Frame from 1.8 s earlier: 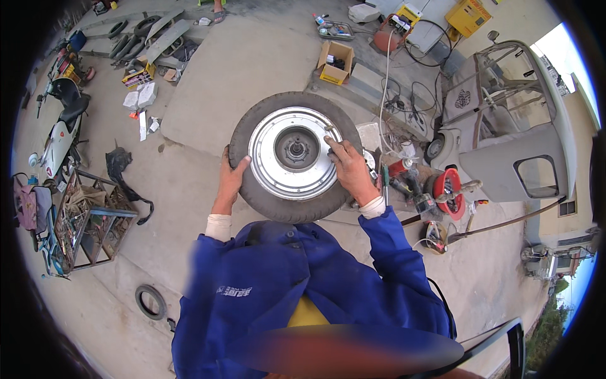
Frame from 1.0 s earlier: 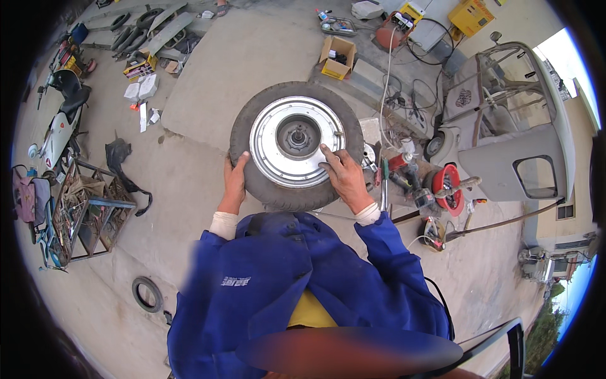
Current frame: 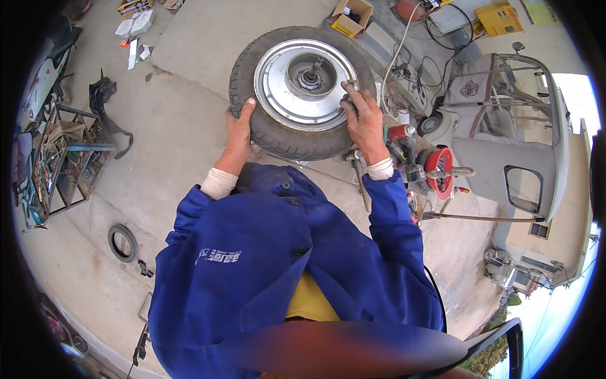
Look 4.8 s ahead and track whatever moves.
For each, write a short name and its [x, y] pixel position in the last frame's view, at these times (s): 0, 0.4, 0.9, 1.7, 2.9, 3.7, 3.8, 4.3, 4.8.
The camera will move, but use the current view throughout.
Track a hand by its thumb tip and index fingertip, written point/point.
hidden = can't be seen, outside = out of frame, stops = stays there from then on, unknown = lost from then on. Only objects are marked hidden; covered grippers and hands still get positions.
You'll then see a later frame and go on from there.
small metal axle nut and sleeve: hidden hidden hidden hidden [342, 96] [328, 104] [327, 104] [319, 109] [321, 107]
left hand: [252, 99]/[244, 100] [251, 99]/[245, 99] [250, 98]/[243, 100] [249, 98]/[243, 100] [249, 98]/[245, 99] [249, 96]/[245, 98] [249, 97]/[245, 98] [248, 98]/[227, 97] [282, 119]/[277, 101]
right hand: [342, 106]/[344, 84] [343, 107]/[346, 82] [343, 105]/[342, 83] [342, 105]/[342, 83] [343, 102]/[345, 87] [326, 112]/[327, 96] [324, 112]/[325, 97] [319, 120]/[316, 97] [319, 115]/[316, 91]

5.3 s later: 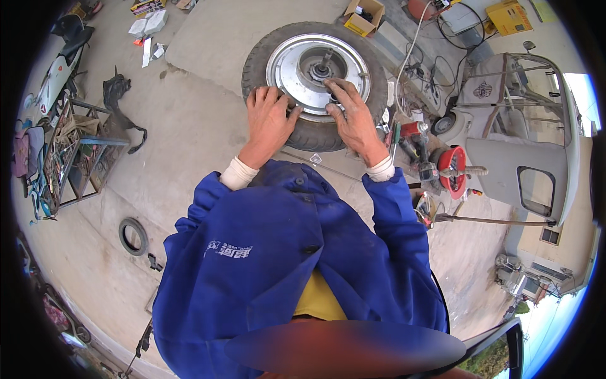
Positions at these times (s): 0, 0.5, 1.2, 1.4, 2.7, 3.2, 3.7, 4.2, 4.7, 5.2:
small metal axle nut and sleeve: [332, 97] [330, 98] [328, 99] [327, 99] [313, 93] [305, 94] [304, 95] [298, 96] [300, 93] [302, 90]
left hand: [296, 109]/[288, 104] [298, 107]/[293, 104] [297, 106]/[291, 103] [296, 106]/[291, 104] [290, 108]/[291, 102] [289, 107]/[291, 100] [295, 107]/[295, 96] [298, 106]/[298, 95] [300, 103]/[297, 96] [297, 103]/[293, 95]
right hand: [325, 105]/[324, 82] [332, 108]/[327, 85] [328, 105]/[325, 82] [325, 111]/[324, 89] [310, 97]/[311, 81] [304, 101]/[302, 83] [299, 102]/[298, 84] [298, 98]/[295, 85] [299, 98]/[298, 85] [296, 99]/[304, 84]

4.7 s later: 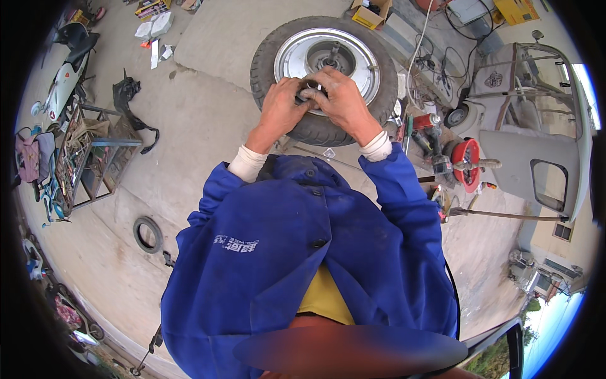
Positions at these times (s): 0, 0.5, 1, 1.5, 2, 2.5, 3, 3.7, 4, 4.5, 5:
small metal axle nut and sleeve: [311, 87] [313, 85] [313, 85] [311, 86] [311, 87] [311, 86] [306, 87] [314, 82] [302, 61] [293, 64] [293, 64]
left hand: [311, 98]/[307, 90] [308, 97]/[304, 89] [309, 100]/[307, 90] [304, 97]/[302, 89] [307, 99]/[305, 89] [308, 97]/[305, 90] [303, 97]/[301, 87] [294, 89]/[297, 78] [282, 81]/[286, 73] [285, 80]/[289, 72] [288, 81]/[289, 73]
right hand: [309, 92]/[308, 79] [306, 94]/[314, 78] [304, 97]/[311, 77] [306, 90]/[317, 77] [303, 99]/[310, 79] [308, 93]/[313, 78] [300, 99]/[305, 83] [304, 89]/[313, 78] [299, 68]/[300, 57] [294, 69]/[293, 59] [291, 70]/[293, 62]

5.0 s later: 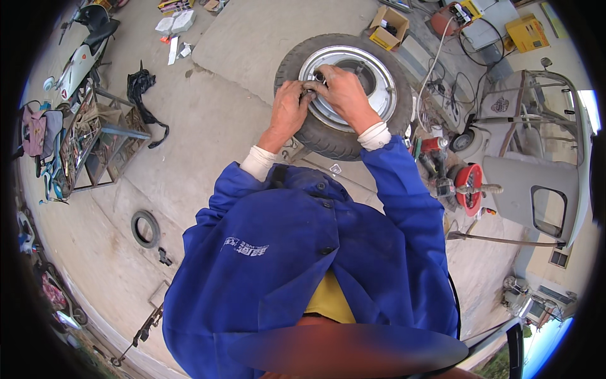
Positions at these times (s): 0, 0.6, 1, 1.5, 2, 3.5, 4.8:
left hand: [310, 94]/[312, 86] [310, 93]/[308, 82] [312, 94]/[309, 83] [311, 94]/[307, 83] [311, 94]/[308, 85] [315, 67]/[312, 80] [313, 73]/[311, 82]
right hand: [316, 83]/[318, 76] [308, 87]/[310, 73] [307, 86]/[313, 72] [317, 87]/[317, 72] [306, 83]/[316, 74] [378, 118]/[403, 108] [378, 119]/[407, 123]

